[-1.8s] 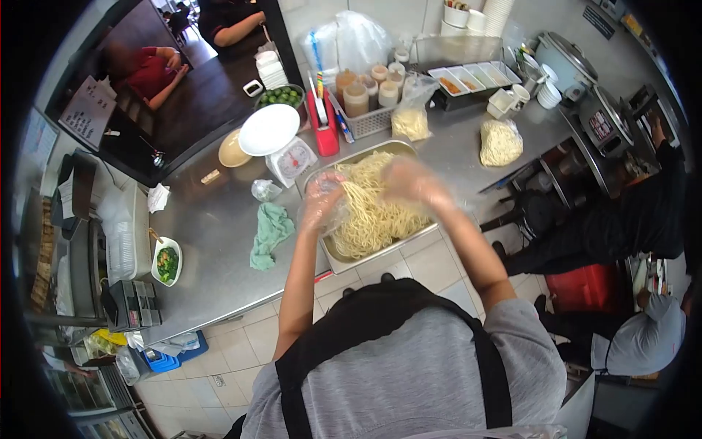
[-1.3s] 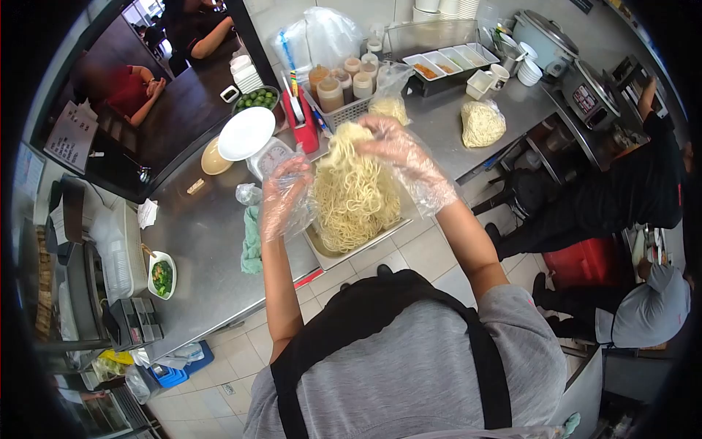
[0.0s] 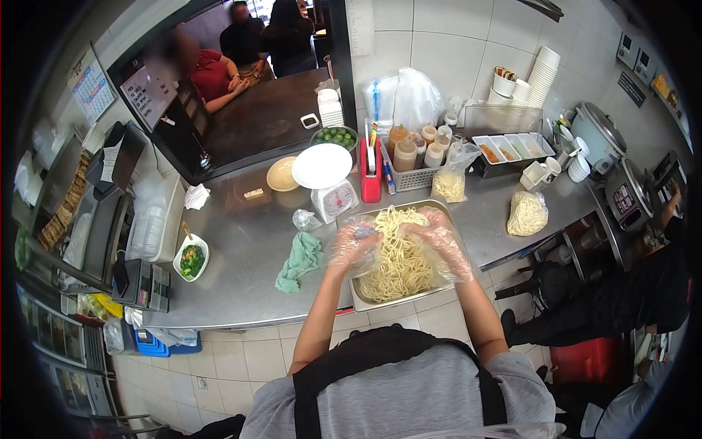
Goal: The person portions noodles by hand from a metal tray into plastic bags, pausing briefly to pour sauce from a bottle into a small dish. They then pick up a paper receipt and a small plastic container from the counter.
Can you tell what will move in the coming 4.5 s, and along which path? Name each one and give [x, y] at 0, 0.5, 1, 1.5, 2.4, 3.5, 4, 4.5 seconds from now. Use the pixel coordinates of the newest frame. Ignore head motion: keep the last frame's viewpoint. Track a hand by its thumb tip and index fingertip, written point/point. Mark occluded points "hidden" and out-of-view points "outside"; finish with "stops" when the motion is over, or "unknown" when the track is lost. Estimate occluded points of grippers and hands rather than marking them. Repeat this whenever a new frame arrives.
yellow noodles: [395, 255] [406, 247] [408, 242] [409, 254] stops
squeeze bottle of brown sauce: [405, 155] [405, 155] [405, 155] [405, 155] [405, 152] [293, 117] [295, 119] [305, 108]
clear plastic bag: [353, 246] [375, 255] [374, 243] [384, 238] [355, 253] [379, 259] [385, 260] [354, 261]
left hand: [377, 239]/[375, 231] [392, 268]/[393, 231] [398, 246]/[389, 213] [409, 239]/[403, 227] [376, 261]/[371, 237] [370, 253]/[384, 242] [378, 253]/[388, 242] [368, 271]/[373, 243]
right hand: [406, 226]/[406, 220] [420, 271]/[417, 245] [430, 232]/[422, 200] [385, 264]/[397, 234] [393, 166]/[415, 157] [281, 125]/[283, 122] [283, 125]/[285, 122] [292, 107]/[306, 92]

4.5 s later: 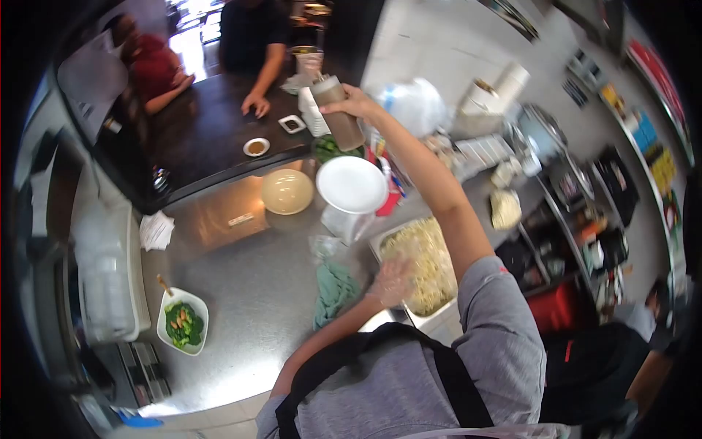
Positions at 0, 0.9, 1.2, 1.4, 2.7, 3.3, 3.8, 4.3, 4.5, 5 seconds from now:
squeeze bottle of brown sauce: [338, 114] [423, 169] stops
clear plastic bag: [393, 281] [402, 269] [425, 248] [427, 237] [433, 292] [455, 278] [448, 264] [447, 266] [438, 276] [455, 278]
left hand: [411, 288]/[410, 260] [429, 277]/[420, 244] [435, 256]/[421, 229] [424, 253]/[415, 237] [454, 289]/[445, 284] [472, 279]/[471, 272] [459, 268]/[437, 249] [455, 268]/[419, 243] [421, 281]/[423, 239] [455, 289]/[436, 274]
right hand: [323, 111]/[329, 93] [477, 197]/[474, 193] [494, 294]/[488, 290] [470, 292]/[465, 281] [488, 232]/[460, 225] [494, 209]/[470, 196] [491, 235]/[483, 207] [469, 306]/[457, 291] [480, 247]/[474, 219] [470, 265]/[467, 262]

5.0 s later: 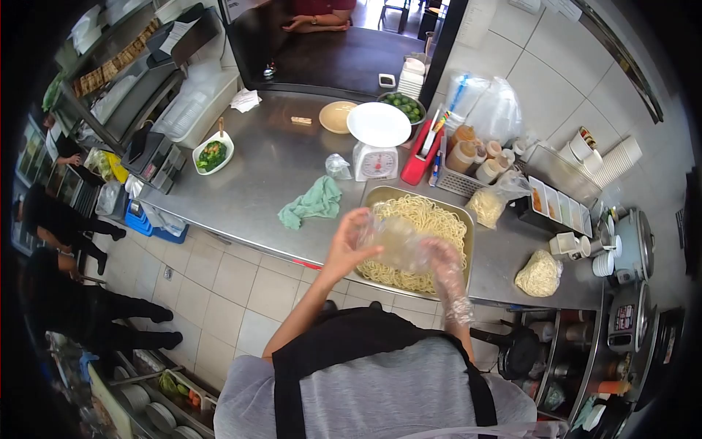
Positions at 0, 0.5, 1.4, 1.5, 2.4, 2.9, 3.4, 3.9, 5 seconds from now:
clear plastic bag: [393, 241] [405, 251] [405, 235] [408, 228] [453, 210] [407, 217] [398, 224] [380, 234] [321, 215]
left hand: [379, 245]/[372, 216] [372, 242]/[361, 224] [413, 265]/[404, 207] [418, 265]/[404, 197] [436, 278]/[437, 273] [406, 298]/[401, 295] [353, 201]/[343, 176] [375, 188]/[372, 170] [286, 245]/[292, 221]
right hand: [424, 250]/[424, 245] [441, 241]/[438, 238] [404, 252]/[400, 232] [406, 242]/[405, 214] [461, 188]/[452, 165] [425, 193]/[413, 168] [408, 201]/[381, 178] [512, 297]/[485, 263] [389, 249]/[391, 225]

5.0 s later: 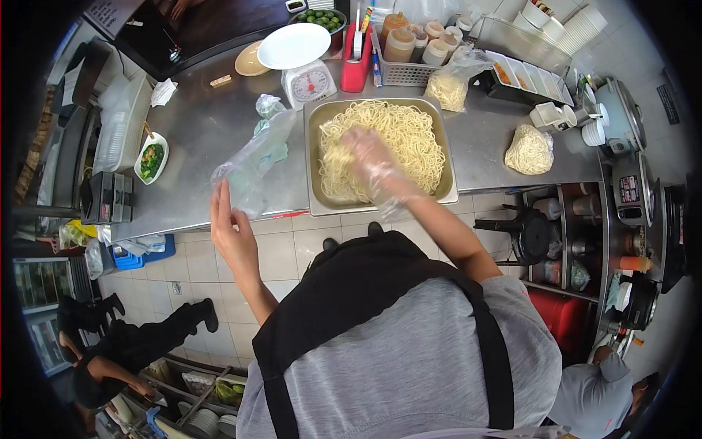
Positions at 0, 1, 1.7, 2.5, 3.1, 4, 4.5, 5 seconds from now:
yellow noodles: [378, 154] [368, 151] [380, 150] [401, 127] [378, 154] [392, 136] [376, 157] [373, 155]
clear plastic bag: [254, 162] [206, 138] [210, 126] [281, 140] [286, 132] [284, 135] [288, 127] [280, 127]
left hand: [233, 211]/[227, 184] [210, 200]/[179, 191] [310, 163]/[271, 138] [315, 154]/[292, 140] [320, 154]/[300, 138] [318, 153]/[299, 137] stops
right hand: [352, 167]/[343, 141] [373, 163]/[357, 134] [420, 151]/[424, 114] [410, 82]/[399, 57] [398, 177]/[397, 149] [419, 89]/[401, 51] [417, 158]/[407, 128] [373, 147]/[361, 120]

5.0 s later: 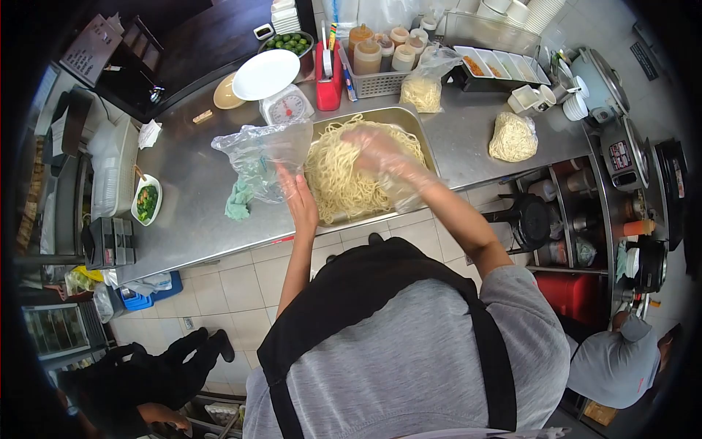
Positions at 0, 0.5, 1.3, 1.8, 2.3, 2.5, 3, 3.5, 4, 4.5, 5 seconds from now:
yellow noodles: [356, 170] [379, 102] [361, 170] [383, 151] [379, 148] [380, 147] [366, 169] [366, 169] [359, 173] [416, 118] [355, 172]
clear plastic bag: [263, 156] [266, 154] [271, 150] [268, 157] [297, 155] [306, 145] [215, 173] [237, 170] stops
right hand: [354, 162]/[339, 138] [413, 49]/[396, 4] [408, 163]/[405, 152] [423, 44]/[416, 39] [390, 21]/[402, 27] [388, 29]/[397, 28] [452, 140]/[443, 124] [453, 153]/[452, 149] [389, 145]/[380, 122] outside [398, 156]/[385, 142]

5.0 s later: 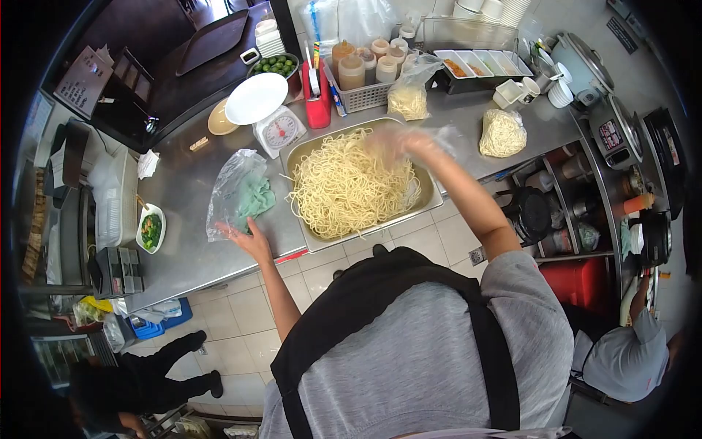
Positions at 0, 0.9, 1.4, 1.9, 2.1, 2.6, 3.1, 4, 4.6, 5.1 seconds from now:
yellow noodles: [351, 184] [346, 139] [348, 135] [361, 183] [357, 185] [361, 121] [352, 127] [354, 130] [359, 178] [357, 158]
right hand: [391, 164]/[377, 153] [345, 70]/[323, 46] [356, 41]/[329, 22] [360, 146]/[342, 139] [356, 191]/[340, 172] [361, 44]/[340, 19] [357, 22]/outside [362, 6]/outside [383, 124]/[358, 114] [368, 118]/[353, 87]

